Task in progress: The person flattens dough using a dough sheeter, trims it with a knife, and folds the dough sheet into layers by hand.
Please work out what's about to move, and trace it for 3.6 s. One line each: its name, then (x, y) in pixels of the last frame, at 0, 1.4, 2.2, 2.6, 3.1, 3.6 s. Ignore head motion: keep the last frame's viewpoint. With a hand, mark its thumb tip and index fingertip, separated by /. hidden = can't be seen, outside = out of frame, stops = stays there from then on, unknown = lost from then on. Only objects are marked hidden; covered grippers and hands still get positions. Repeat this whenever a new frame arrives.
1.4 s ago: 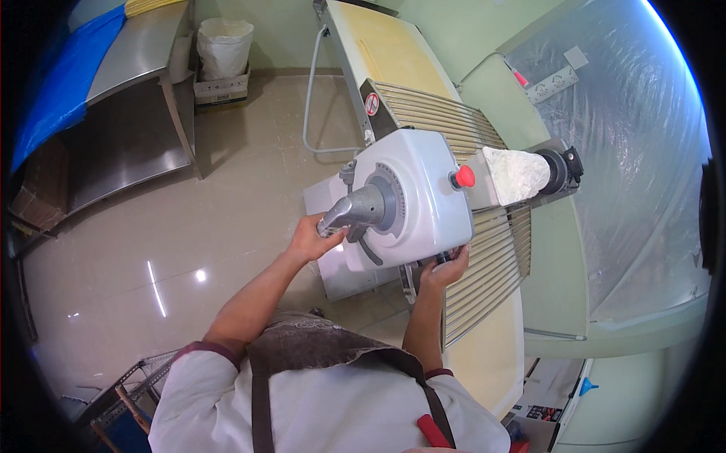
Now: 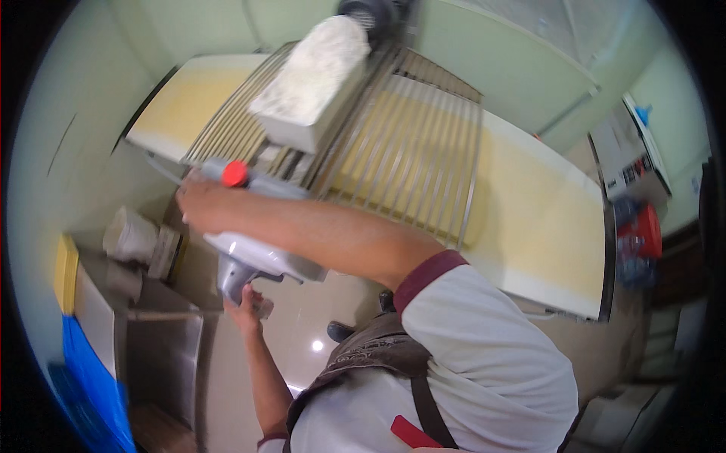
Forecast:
gray sheeter adjustment lever: (236, 283) (243, 270) (232, 283) (230, 276) (246, 266) (251, 264)
left hand: (248, 281)/(247, 284) (255, 283)/(257, 282) (232, 285)/(224, 276) (242, 279)/(235, 279) (268, 277)/(265, 277) (267, 275)/(262, 277)
right hand: (193, 221)/(199, 206) (239, 234)/(225, 211) (467, 214)/(467, 193) (431, 202)/(434, 180) (352, 176)/(335, 182) (360, 172)/(345, 180)

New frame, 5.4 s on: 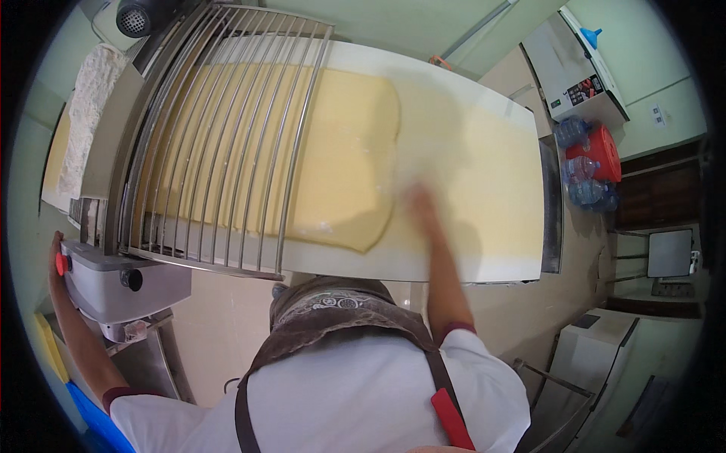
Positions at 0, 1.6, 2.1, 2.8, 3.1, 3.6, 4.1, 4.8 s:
yellow dough sheet: (297, 155) (422, 166) (461, 170) (406, 168) (402, 170) (406, 169) (371, 159) (74, 155)
gray sheeter adjustment lever: (123, 331) (123, 331) (123, 331) (116, 319) (122, 312) (121, 314) (120, 329) (120, 329)
right hand: (483, 210)/(492, 193) (343, 145)/(360, 115) (512, 221)/(529, 228) (381, 201)/(408, 184) (363, 206)/(383, 184) (344, 199)/(354, 176) (443, 193)/(470, 183) (431, 174)/(445, 158)

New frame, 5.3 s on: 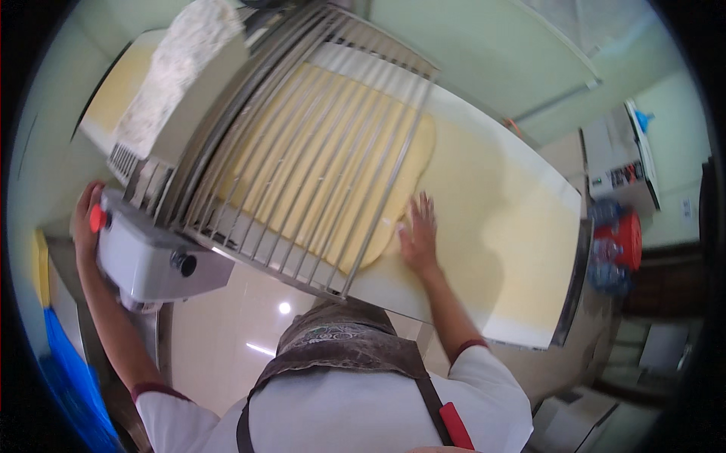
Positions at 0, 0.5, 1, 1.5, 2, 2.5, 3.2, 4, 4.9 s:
gray sheeter adjustment lever: (138, 304) (138, 304) (138, 304) (147, 277) (149, 278) (152, 275) (150, 271) (127, 299) (125, 305)
left hand: (96, 189)/(100, 186) (104, 183)/(108, 180) (104, 193)/(103, 180) (167, 287)/(170, 281) (169, 283)/(164, 280) (169, 282)/(165, 280) (168, 282)/(165, 278) (139, 316)/(138, 294) (178, 362)/(186, 352)
right hand: (400, 226)/(414, 198) (337, 262)/(319, 235) (317, 213)/(320, 186) (205, 197)/(194, 194) (215, 197)/(203, 196) (208, 200)/(201, 209) (122, 243)/(103, 211) (169, 315)/(159, 301) (198, 404)/(176, 393)

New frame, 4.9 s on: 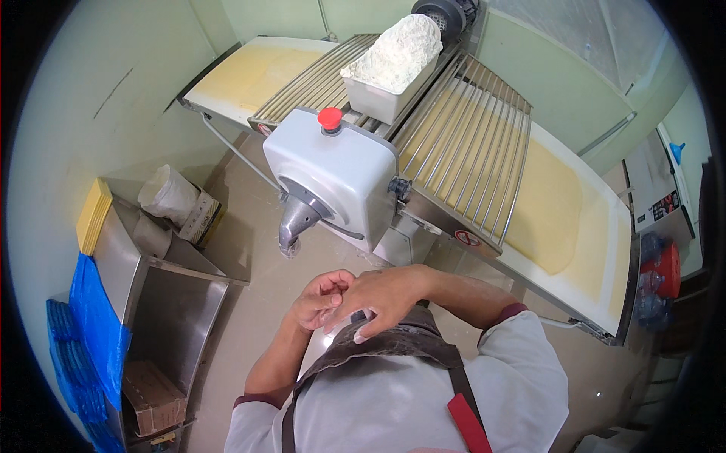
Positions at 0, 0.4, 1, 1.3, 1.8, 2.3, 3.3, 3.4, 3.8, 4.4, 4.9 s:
yellow dough sheet: (516, 187) (516, 187) (516, 187) (516, 187) (516, 187) (516, 187) (516, 187) (516, 187) (516, 187) (319, 91) (295, 84)
left hand: (343, 295)/(347, 291) (327, 287)/(327, 281) (292, 243)/(294, 234) (287, 251)/(290, 235) (286, 248)/(287, 233) (292, 248)/(321, 260) (262, 91)/(264, 78) (270, 87)/(273, 75) (298, 81)/(306, 68) (299, 72)/(306, 74) (276, 62)/(279, 64)
right hand: (364, 342)/(329, 333) (351, 329)/(314, 318) (257, 164)/(262, 148) (259, 149)/(263, 146) (263, 141)/(263, 137) (248, 140)/(264, 133) (280, 107)/(288, 95) (265, 114)/(273, 104) (256, 107)/(264, 98) (258, 105)/(275, 97) (247, 100)/(256, 93)

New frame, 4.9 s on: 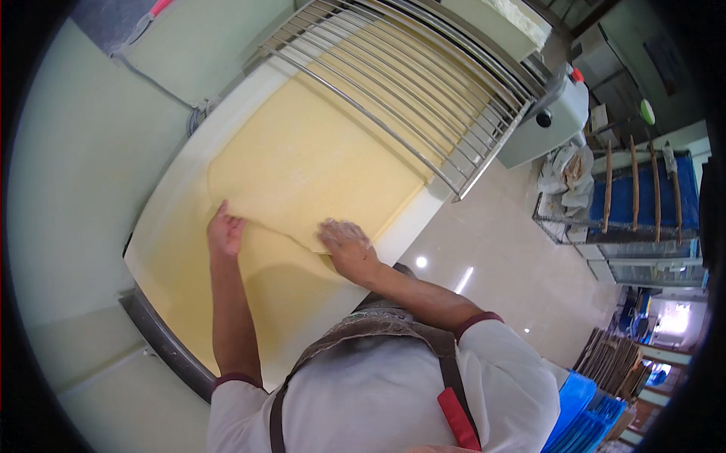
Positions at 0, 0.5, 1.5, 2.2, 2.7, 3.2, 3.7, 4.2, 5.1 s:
yellow dough sheet: (329, 153) (339, 151) (341, 149) (259, 239) (252, 270) (247, 276) (240, 295) (235, 294) (240, 286)
left hand: (229, 202)/(232, 199) (190, 75)/(188, 83) (306, 133)/(285, 114) (199, 267)/(180, 258) (171, 223)/(166, 222) (219, 169)/(212, 171) (171, 213)/(173, 217) (152, 257)/(148, 262) (158, 235)/(157, 243)
right hand: (331, 250)/(319, 232) (365, 203)/(358, 190) (581, 99)/(589, 90) (575, 86)/(581, 74) (338, 282)/(340, 246) (313, 318)/(319, 298) (285, 336)/(287, 321) (263, 368)/(262, 354) (274, 353)/(274, 338)

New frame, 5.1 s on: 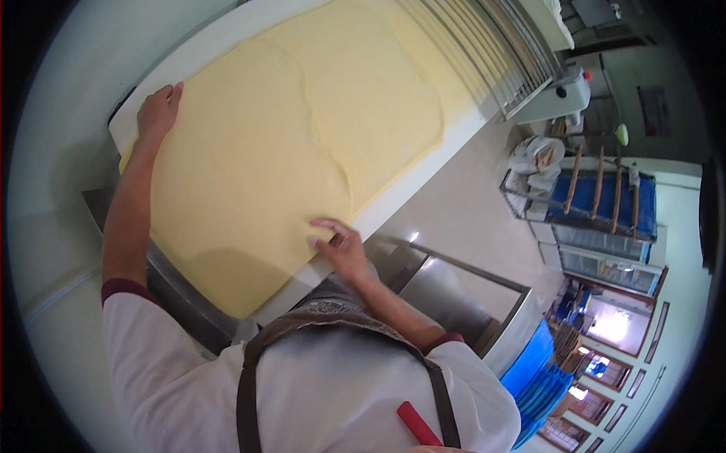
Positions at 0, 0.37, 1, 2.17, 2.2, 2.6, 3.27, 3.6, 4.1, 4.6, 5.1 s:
yellow dough sheet: (284, 153) (286, 143) (318, 121) (277, 154) (277, 151) (279, 157) (276, 152) (276, 139) (267, 147) (269, 157) (250, 155)
left hand: (179, 85)/(168, 100) (192, 95)/(182, 87) (343, 14)/(336, 1) (264, 45)/(255, 35) (260, 48)/(251, 38) (254, 60)/(244, 52) (259, 47)/(251, 42) (248, 52)/(235, 41) (320, 67)/(294, 47) (195, 91)/(187, 83) (202, 74)/(197, 92)
right hand: (312, 242)/(313, 224) (394, 183)/(392, 171) (432, 111)/(433, 106) (362, 123)/(353, 83) (360, 123)/(350, 83) unknown

